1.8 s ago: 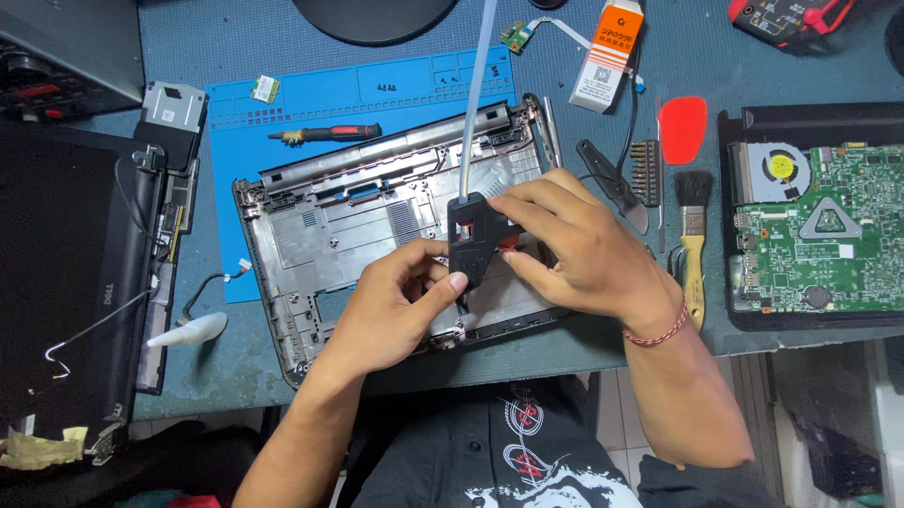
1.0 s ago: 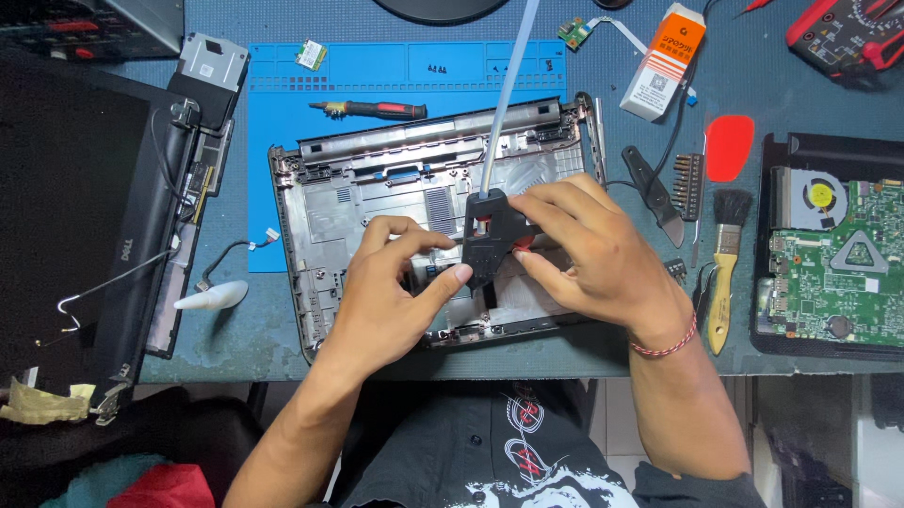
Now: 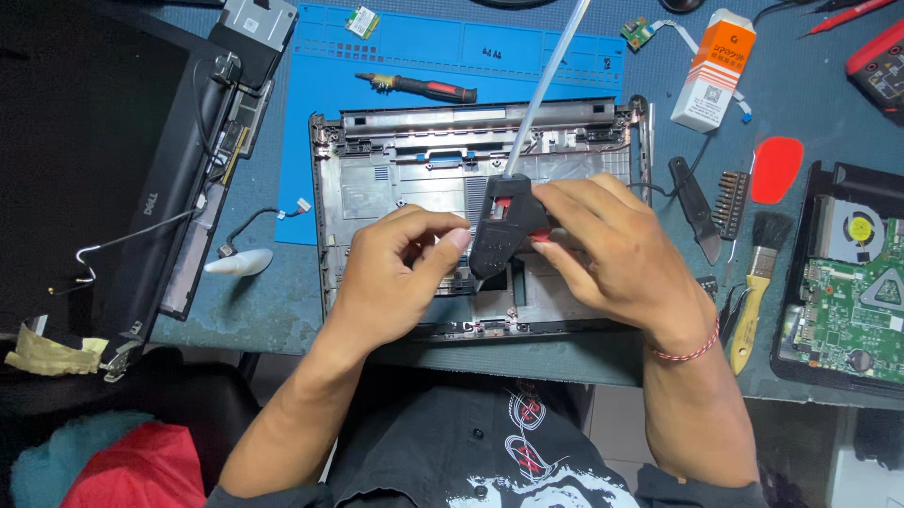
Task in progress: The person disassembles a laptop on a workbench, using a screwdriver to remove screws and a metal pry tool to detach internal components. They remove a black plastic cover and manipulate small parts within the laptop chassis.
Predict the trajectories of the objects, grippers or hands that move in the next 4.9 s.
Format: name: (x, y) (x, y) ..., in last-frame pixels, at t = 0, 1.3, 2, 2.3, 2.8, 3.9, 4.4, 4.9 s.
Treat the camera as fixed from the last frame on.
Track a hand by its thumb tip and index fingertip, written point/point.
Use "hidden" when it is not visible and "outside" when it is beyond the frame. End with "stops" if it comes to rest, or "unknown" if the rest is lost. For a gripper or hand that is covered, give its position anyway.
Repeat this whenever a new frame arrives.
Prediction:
black hot glue gun: (508, 222) (508, 211) (572, 211) (683, 232) (700, 266) (692, 279) (697, 281) (703, 276)
left hand: (463, 237)/(469, 230) (484, 225)/(485, 240) (470, 230)/(480, 217) (505, 258)/(520, 252) (575, 288)/(586, 283) (581, 284)/(583, 283) (559, 290)/(566, 284) (489, 281)/(509, 270)
right hand: (535, 241)/(536, 194) (535, 241)/(532, 190) (591, 238)/(606, 180) (710, 253)/(720, 202) (728, 288)/(728, 245) (709, 314)/(717, 252) (707, 299)/(710, 235) (482, 308)/(511, 302)

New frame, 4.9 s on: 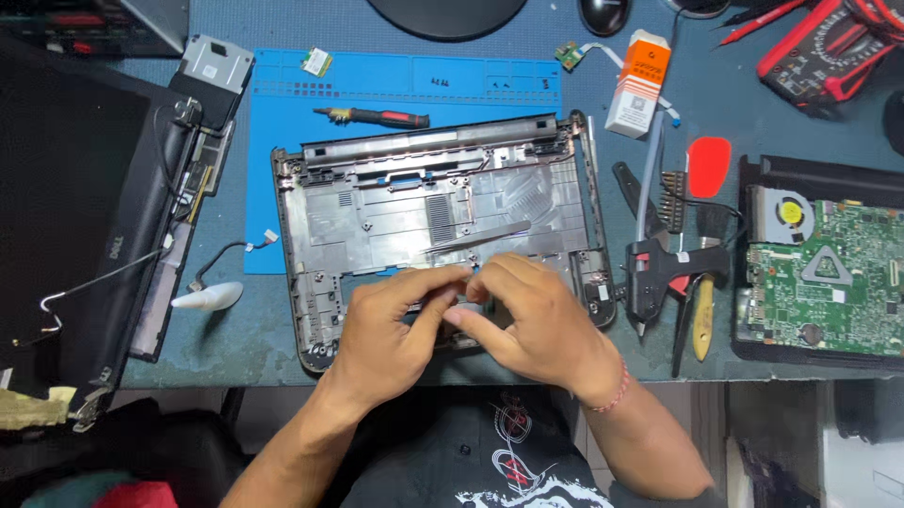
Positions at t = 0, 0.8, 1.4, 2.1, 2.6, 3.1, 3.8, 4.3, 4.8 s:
metal tweezers: (479, 238) (479, 238) (483, 239) (503, 223) (466, 251) (396, 281) (375, 294) stops
left hand: (453, 289)/(470, 277) (301, 319)/(300, 308) (296, 339)/(306, 297) (303, 304)/(302, 280) (304, 282)/(308, 272) (302, 279)/(311, 277) (297, 280)/(306, 278) stops
right hand: (448, 316)/(476, 307) (517, 258)/(520, 253) (480, 236)/(478, 227) (469, 233)/(484, 215) (427, 257)/(434, 242) (363, 277)/(362, 274) (353, 291)/(331, 284) stops

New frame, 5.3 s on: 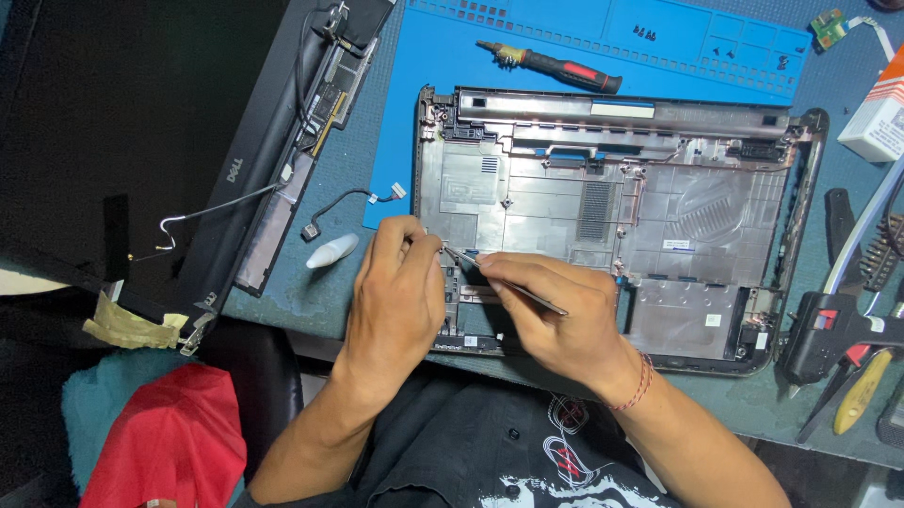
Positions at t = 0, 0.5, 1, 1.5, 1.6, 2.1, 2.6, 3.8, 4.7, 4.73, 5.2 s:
metal tweezers: (508, 282) (510, 279) (593, 262) (515, 240) (496, 248) (458, 258) (458, 249) (460, 253) stops
left hand: (431, 251)/(438, 245) (427, 247)/(438, 246) (436, 274)/(423, 244) (457, 303)/(414, 253) (457, 301)/(414, 250) (448, 294)/(426, 259) (452, 303)/(432, 257) (445, 307)/(436, 257) stops
right hand: (492, 275)/(479, 272) (489, 271)/(480, 267) (575, 253)/(548, 271) (496, 249)/(492, 262) (467, 255)/(468, 249) (449, 259)/(440, 243) (439, 250)/(440, 241) (449, 253)/(445, 247) stops

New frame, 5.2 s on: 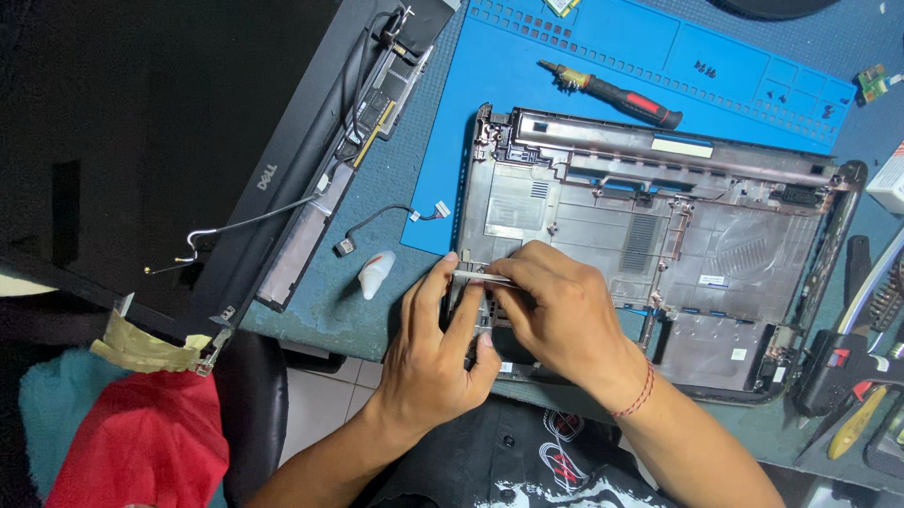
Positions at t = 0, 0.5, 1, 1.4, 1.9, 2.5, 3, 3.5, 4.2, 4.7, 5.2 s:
metal tweezers: (508, 281) (507, 280) (517, 273) (528, 273) (508, 276) (505, 275) (513, 273) (505, 264) stops
left hand: (483, 333)/(478, 281) (483, 332)/(478, 281) (486, 328)/(473, 282) (508, 334)/(481, 282) (502, 324)/(477, 278) (500, 320)/(478, 279) (504, 321)/(477, 280) (501, 323)/(478, 283) (484, 323)/(473, 287) (492, 334)/(475, 290) (486, 336)/(473, 295)

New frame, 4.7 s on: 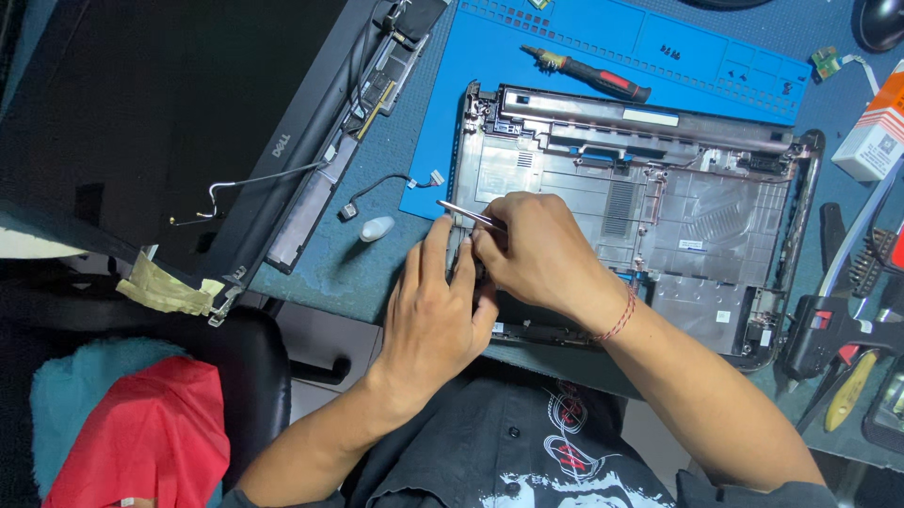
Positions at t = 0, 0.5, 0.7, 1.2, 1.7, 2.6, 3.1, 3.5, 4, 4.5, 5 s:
metal tweezers: (489, 222) (492, 225) (493, 222) (491, 224) (500, 214) (578, 243) (545, 253) (548, 248) (542, 254) (540, 254) (581, 241)
left hand: (484, 285)/(468, 245) (479, 288)/(467, 251) (485, 290)/(468, 246) (468, 266)/(459, 232) (462, 246)/(467, 233) (466, 240)/(471, 233) (467, 238)/(472, 228) (466, 236)/(472, 229) (464, 237)/(471, 228) (464, 237)/(472, 227) (458, 240)/(465, 222)
right hand: (484, 235)/(487, 239) (485, 233)/(487, 236) (486, 235)/(489, 238) (488, 232)/(489, 238) (484, 222)/(500, 239) (543, 242)/(542, 230) (518, 249)/(518, 236) (517, 242)/(518, 233) (515, 247)/(516, 234) (517, 245)/(515, 236) (540, 235)/(549, 229)

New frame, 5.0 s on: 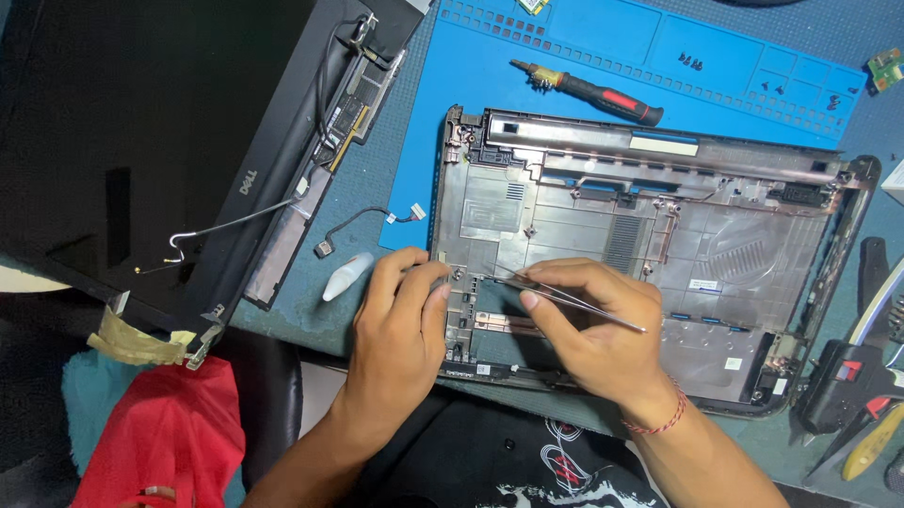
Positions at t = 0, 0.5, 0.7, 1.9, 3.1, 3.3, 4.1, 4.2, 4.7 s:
metal tweezers: (571, 299) (536, 312) (534, 312) (535, 314) (528, 314) (529, 313) (527, 313) (533, 311) (557, 316)
right hand: (526, 289)/(535, 283) (503, 300)/(503, 299) (501, 300)/(501, 299) (504, 301)/(498, 299) (500, 300)/(492, 300) (500, 298)/(492, 298) (501, 300)/(491, 298) (506, 296)/(498, 296) (519, 302)/(522, 295)

